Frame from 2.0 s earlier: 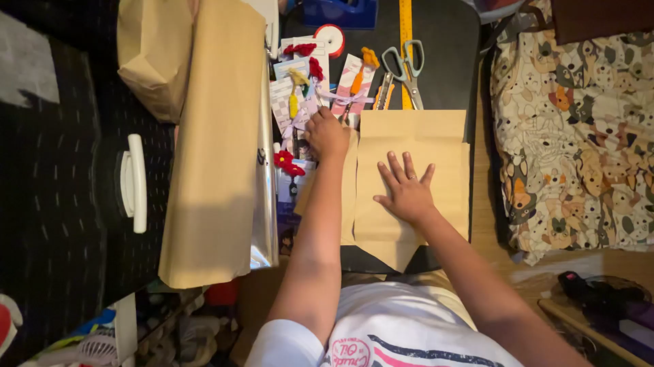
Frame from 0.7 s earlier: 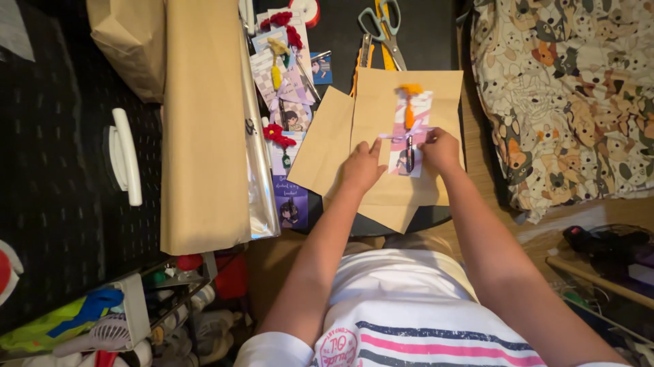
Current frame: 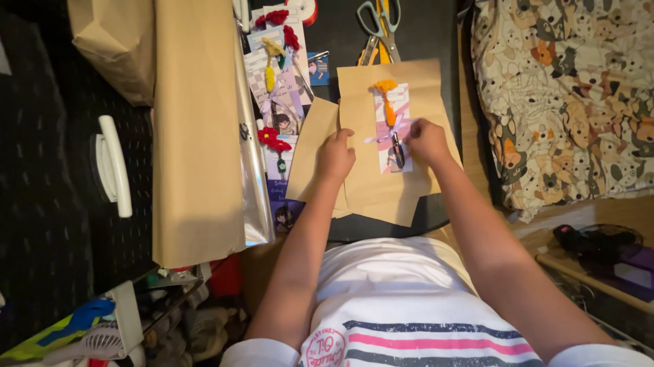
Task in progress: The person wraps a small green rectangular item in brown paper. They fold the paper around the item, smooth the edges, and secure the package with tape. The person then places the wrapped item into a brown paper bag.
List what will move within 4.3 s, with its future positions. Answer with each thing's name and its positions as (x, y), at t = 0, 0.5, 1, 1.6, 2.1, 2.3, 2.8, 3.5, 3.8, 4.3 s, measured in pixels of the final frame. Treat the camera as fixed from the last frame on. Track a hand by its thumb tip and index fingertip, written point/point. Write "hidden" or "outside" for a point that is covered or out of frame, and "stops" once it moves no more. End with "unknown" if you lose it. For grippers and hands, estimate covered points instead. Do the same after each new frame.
green-backed card with orange flower pen: (393, 128) (387, 133) (383, 135) stops
brown wrapping paper sheet: (393, 133) (386, 128) (383, 127) stops
left hand: (349, 150)/(350, 135) (351, 150)/(346, 142) (368, 138)/(376, 125) (365, 139)/(365, 131) (373, 147)/(372, 141) (374, 147)/(374, 145) (375, 152)/(370, 146) (371, 147)/(370, 146) (369, 146)/(369, 145) (340, 141)/(336, 127)
right hand: (405, 141)/(413, 131) (395, 143)/(407, 130) (389, 154)/(393, 148) (397, 141)/(399, 124) (398, 134)/(391, 125) (396, 132)/(394, 128) (401, 128)/(403, 126) (400, 137)/(404, 127) (400, 135)/(405, 127) (385, 157)/(406, 146)

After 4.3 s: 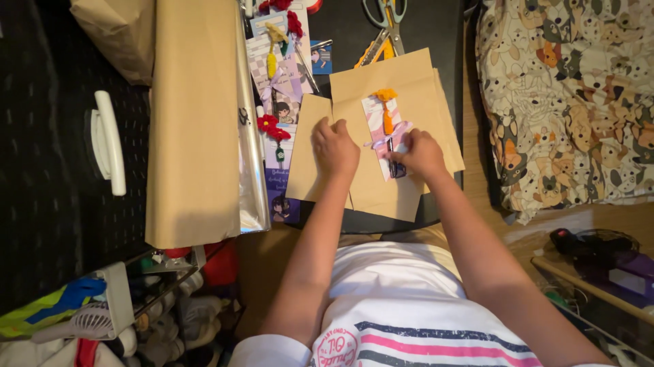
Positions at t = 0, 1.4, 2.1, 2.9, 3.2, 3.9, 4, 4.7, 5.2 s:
green-backed card with orange flower pen: (388, 137) (398, 118) (392, 138) (392, 134) (395, 125) (400, 119) (401, 121) (392, 125) (393, 120)
brown wrapping paper sheet: (388, 127) (390, 117) (391, 119) (394, 122) (394, 122) (394, 122) (394, 122) (391, 117) (392, 113)
left hand: (347, 137)/(343, 122) (374, 138)/(380, 109) (352, 145)/(368, 130) (378, 168)/(373, 130) (374, 181)/(369, 144) (372, 170)/(377, 135) (377, 162)/(379, 128) (354, 139)/(360, 109) (363, 149)/(372, 144)
right hand: (390, 156)/(412, 146) (398, 172)/(395, 155) (401, 168)/(399, 158) (404, 144)/(404, 126) (418, 120)/(418, 113) (394, 186)/(391, 139) (401, 190)/(390, 145) (399, 167)/(395, 147) (416, 165)/(409, 136)

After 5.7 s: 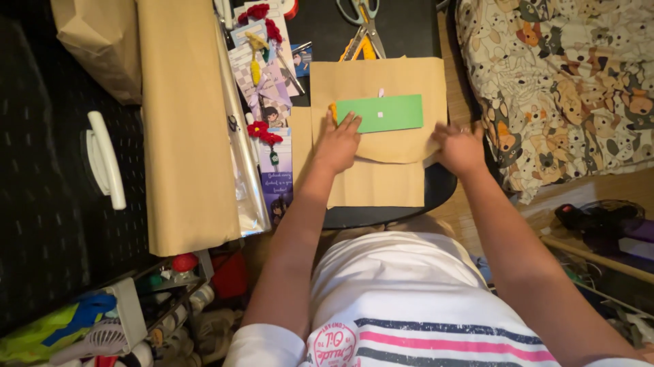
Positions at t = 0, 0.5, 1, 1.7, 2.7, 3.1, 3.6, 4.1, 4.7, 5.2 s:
green-backed card with orange flower pen: (380, 114) (377, 119) (371, 121) (374, 119) (368, 95) (363, 107) (376, 121) stops
brown wrapping paper sheet: (379, 110) (379, 108) (381, 105) (378, 111) (375, 103) (381, 113) (391, 127) (386, 125) stops
left hand: (347, 146)/(354, 140) (359, 137)/(358, 135) (326, 140)/(323, 134) (341, 127)/(331, 109) (383, 146)/(382, 123) (374, 142)/(379, 125) (375, 135)/(370, 131) (326, 119)/(331, 124) (382, 145)/(382, 116) (384, 156)/(381, 123)
right hand: (443, 151)/(435, 130) (393, 161)/(395, 139) (398, 129)/(395, 122) (398, 132)/(399, 125) (378, 92)/(368, 67) (381, 107)/(368, 93) (388, 142)/(385, 110) (384, 142)/(380, 114) (390, 142)/(391, 113) (440, 91)/(444, 95)

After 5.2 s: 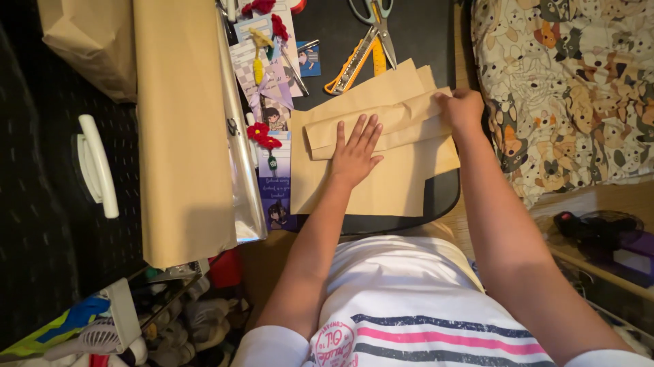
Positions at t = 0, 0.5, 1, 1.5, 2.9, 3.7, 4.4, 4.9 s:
brown wrapping paper sheet: (381, 124) (380, 127) (374, 123) (380, 131) (388, 141) (392, 142) stops
left hand: (381, 157)/(379, 124) (379, 153)/(369, 119) (339, 126)/(342, 112) (340, 95)/(342, 94) (332, 120)/(336, 113) (328, 130)/(327, 117) (335, 141)/(331, 119) (335, 141)/(333, 117)
right hand: (439, 94)/(444, 98) (442, 110)/(443, 106) (436, 102)/(455, 85) (394, 96)/(385, 75) (367, 115)/(353, 103) (354, 111)/(346, 105) (346, 115)/(341, 112) (360, 116)/(350, 108)

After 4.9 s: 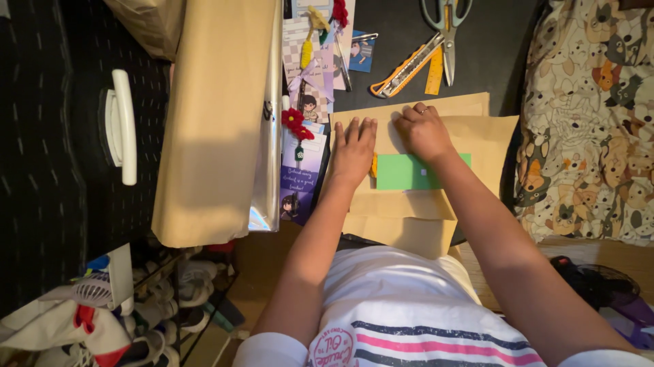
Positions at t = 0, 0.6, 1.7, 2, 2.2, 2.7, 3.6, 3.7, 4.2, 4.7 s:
left hand: (369, 145)/(373, 120) (371, 135)/(385, 112) (382, 127)/(387, 120) (382, 128)/(384, 125) (383, 130)/(384, 126) (381, 131)/(401, 113) (450, 151)/(456, 124) (451, 152)/(456, 125) (448, 150)/(454, 124) (408, 132)/(406, 112)
right hand: (402, 128)/(395, 117) (409, 134)/(396, 115) (426, 125)/(420, 113) (426, 123)/(422, 117) (427, 123)/(422, 118) (433, 133)/(427, 112) (477, 141)/(468, 122) (487, 143)/(478, 123) (496, 149)/(506, 125) (452, 141)/(457, 115)

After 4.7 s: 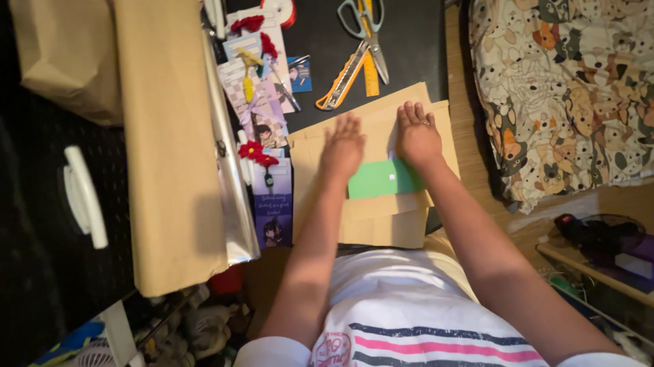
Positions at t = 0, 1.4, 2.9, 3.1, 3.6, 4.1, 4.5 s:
green-backed card with orange flower pen: (389, 177) (378, 152) (367, 159) (368, 159) (366, 154) stops
brown wrapping paper sheet: (383, 166) (375, 158) (369, 160) (368, 160) (364, 154) stops
left hand: (362, 135)/(356, 116) (360, 174)/(358, 173) (331, 188)/(337, 186) (331, 188)/(340, 187) (351, 173)/(350, 158) (369, 186)/(369, 163) (372, 187)/(371, 163)
right hand: (408, 131)/(404, 106) (381, 206)/(372, 186) (415, 175)/(386, 158) (414, 171)/(394, 152) (381, 165)/(384, 159) (383, 162)/(383, 157) (386, 162)/(382, 157)

